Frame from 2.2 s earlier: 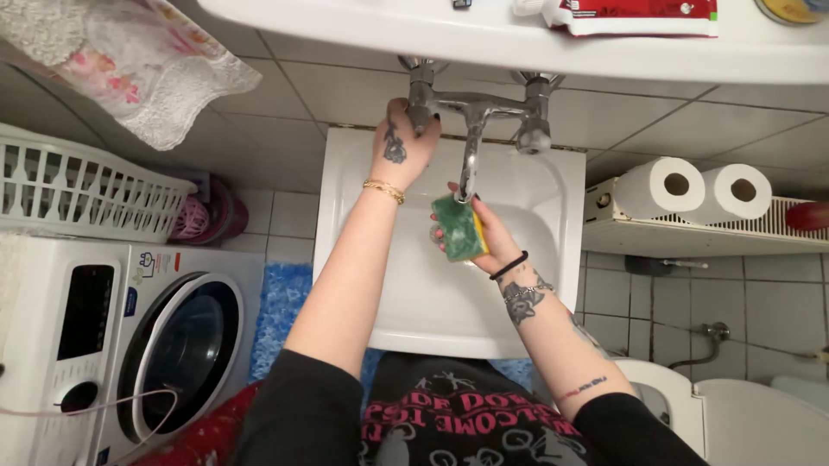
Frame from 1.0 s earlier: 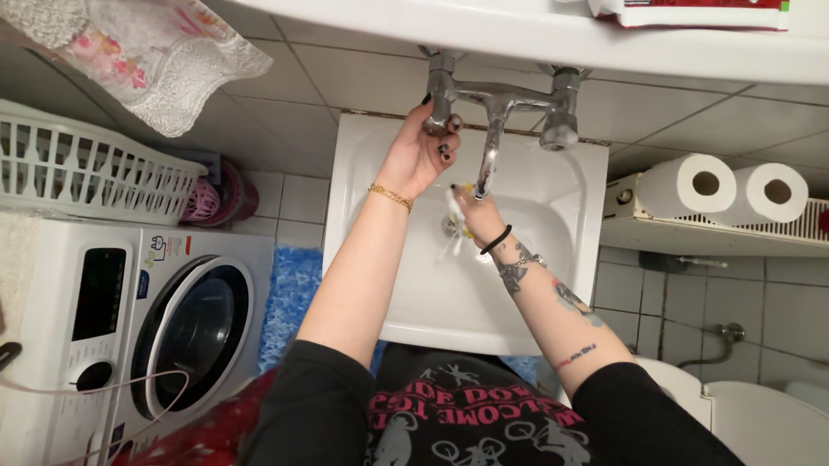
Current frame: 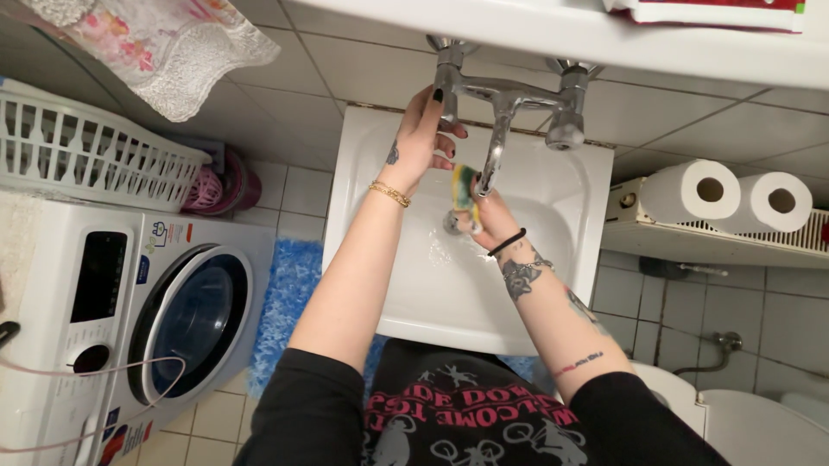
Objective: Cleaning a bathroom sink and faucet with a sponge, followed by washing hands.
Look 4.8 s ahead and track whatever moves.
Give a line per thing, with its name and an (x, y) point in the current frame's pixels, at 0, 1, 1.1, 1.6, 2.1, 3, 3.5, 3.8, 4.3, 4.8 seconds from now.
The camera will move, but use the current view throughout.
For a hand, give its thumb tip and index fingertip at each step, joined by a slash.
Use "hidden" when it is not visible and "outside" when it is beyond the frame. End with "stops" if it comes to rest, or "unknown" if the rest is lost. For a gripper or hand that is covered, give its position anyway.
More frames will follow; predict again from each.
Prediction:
green and yellow sponge: (465, 197) (470, 204) (467, 205) (464, 198) (463, 214) (463, 205) (473, 211) (472, 211) (469, 208) (462, 209)
right hand: (471, 175)/(463, 188) (481, 157)/(471, 191) (484, 162)/(464, 191) (456, 192)/(460, 160) (456, 182)/(455, 188) (482, 187)/(461, 168) (471, 181)/(463, 179) (461, 189)/(468, 176) (488, 174)/(458, 173) (464, 180)/(459, 171)

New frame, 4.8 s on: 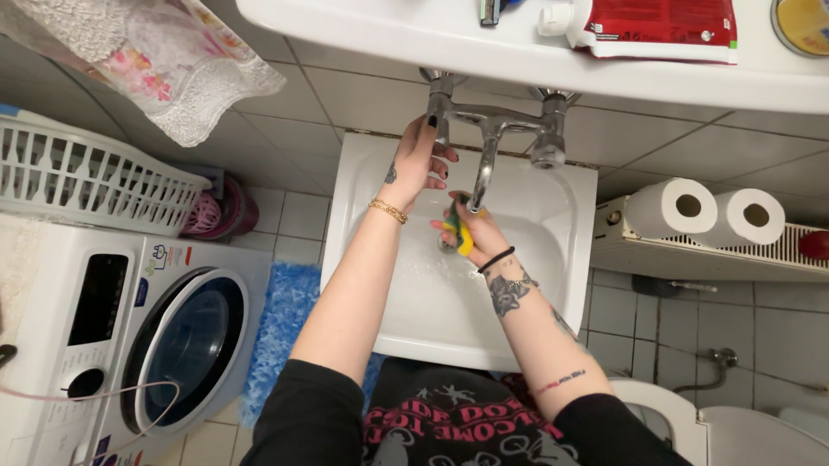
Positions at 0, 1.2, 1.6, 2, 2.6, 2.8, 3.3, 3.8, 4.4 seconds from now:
green and yellow sponge: (457, 228) (461, 224) (458, 218) (457, 213) (456, 220) (451, 220) (465, 229) (464, 249) (460, 270)
right hand: (459, 201)/(453, 193) (457, 206)/(460, 194) (459, 186)/(450, 194) (445, 201)/(459, 182) (478, 200)/(449, 197) (460, 197)/(449, 201) (451, 232)/(453, 213) (452, 237)/(454, 248) (453, 258)/(453, 262)

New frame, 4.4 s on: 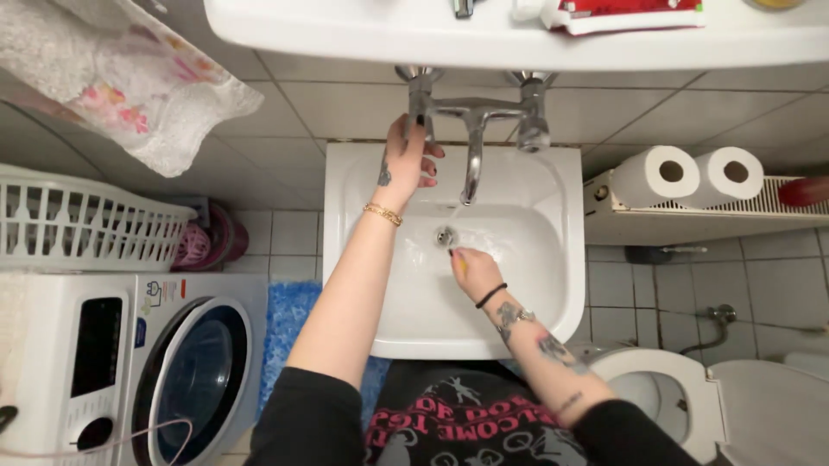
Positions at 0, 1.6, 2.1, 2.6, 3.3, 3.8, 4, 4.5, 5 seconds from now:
green and yellow sponge: (462, 264) outside hidden hidden hidden hidden hidden hidden hidden
left hand: (419, 120)/(407, 121) (366, 362)/(373, 350) (399, 271)/(399, 267) (408, 261)/(408, 254) (444, 216)/(450, 218) (441, 199)/(442, 190) (386, 171)/(407, 167) (373, 160)/(410, 168) (451, 203)/(463, 212)
right hand: (454, 253)/(454, 257) outside unknown

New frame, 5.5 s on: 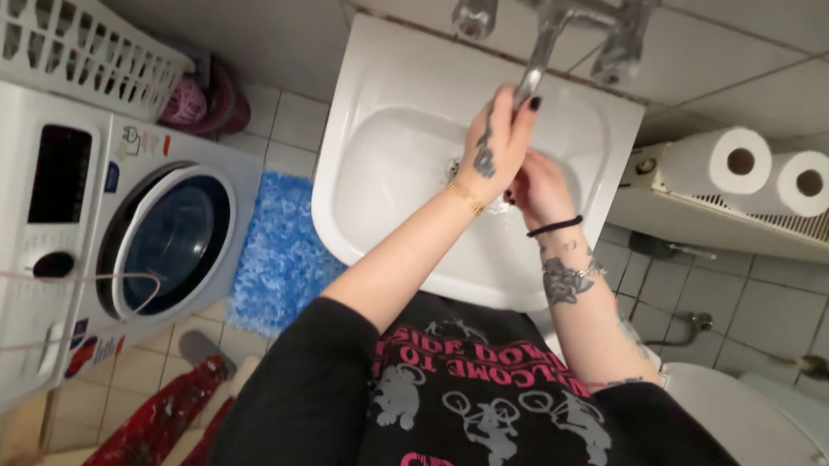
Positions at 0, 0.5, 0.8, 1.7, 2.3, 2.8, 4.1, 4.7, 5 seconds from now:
left hand: (532, 104)/(527, 100) (546, 23)/(554, 55) (521, 90)/(534, 95) (514, 70)/(528, 108) (480, 85)/(498, 92) (507, 107)/(522, 114) (503, 115)/(508, 122) (516, 39)/(521, 40) outside
right hand: (521, 152)/(513, 159) (529, 101)/(514, 96) (494, 128)/(495, 143) (543, 105)/(527, 122) (496, 125)/(500, 138) (639, 29)/(608, 36) (501, 121)/(485, 123) (607, 19)/(575, 34) outside

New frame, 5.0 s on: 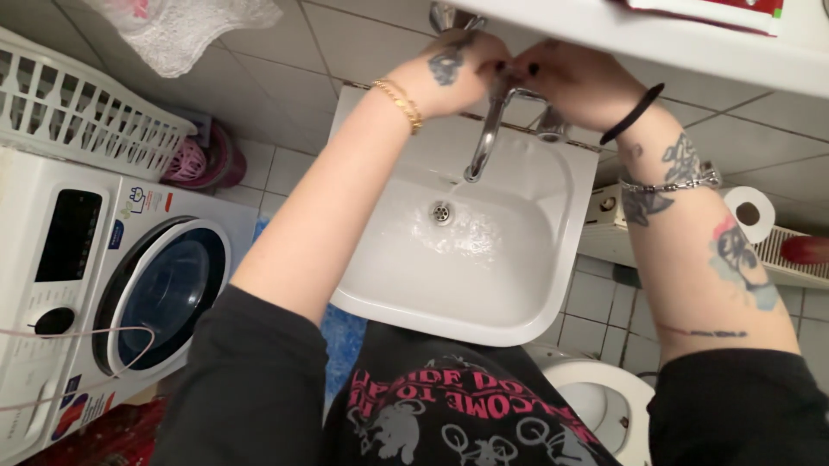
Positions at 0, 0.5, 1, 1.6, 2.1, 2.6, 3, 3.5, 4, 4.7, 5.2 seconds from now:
left hand: (491, 65)/(499, 78) (422, 126)/(439, 129) (470, 160)/(498, 169) (463, 165)/(491, 173) (443, 169)/(443, 168) (461, 178)/(463, 189) (479, 181)/(493, 182) (481, 188)/(492, 188) (486, 167)/(491, 170) (494, 110)/(512, 97) (466, 99)/(474, 74)
right hand: (536, 84)/(520, 76) (471, 172)/(455, 181) (514, 157)/(507, 183) (536, 128)/(537, 106) (460, 175)/(450, 172) (459, 178)/(454, 190) (470, 138)/(457, 146) (487, 62)/(468, 64) (492, 173)/(483, 181) (507, 138)/(506, 157) (542, 131)/(545, 90)

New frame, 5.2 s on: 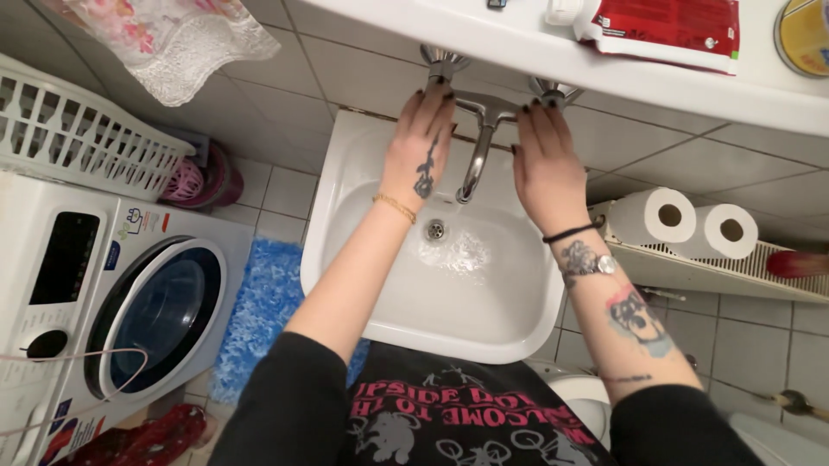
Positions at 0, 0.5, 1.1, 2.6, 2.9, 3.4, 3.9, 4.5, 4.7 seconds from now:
left hand: (446, 119)/(452, 95) (446, 190)/(454, 198) (462, 173)/(470, 184) (394, 249)/(411, 243) (393, 248)/(409, 242) (396, 235)/(413, 229) (395, 237)/(413, 231) (430, 207)/(436, 209) (452, 194)/(454, 196)
right hand: (519, 149)/(519, 111) (462, 179)/(449, 182) (475, 171)/(461, 180) (448, 185)/(426, 188) (447, 179)/(424, 182) (468, 188)/(448, 180) (463, 203)/(443, 194) (478, 215)/(462, 199) (493, 221)/(481, 201)

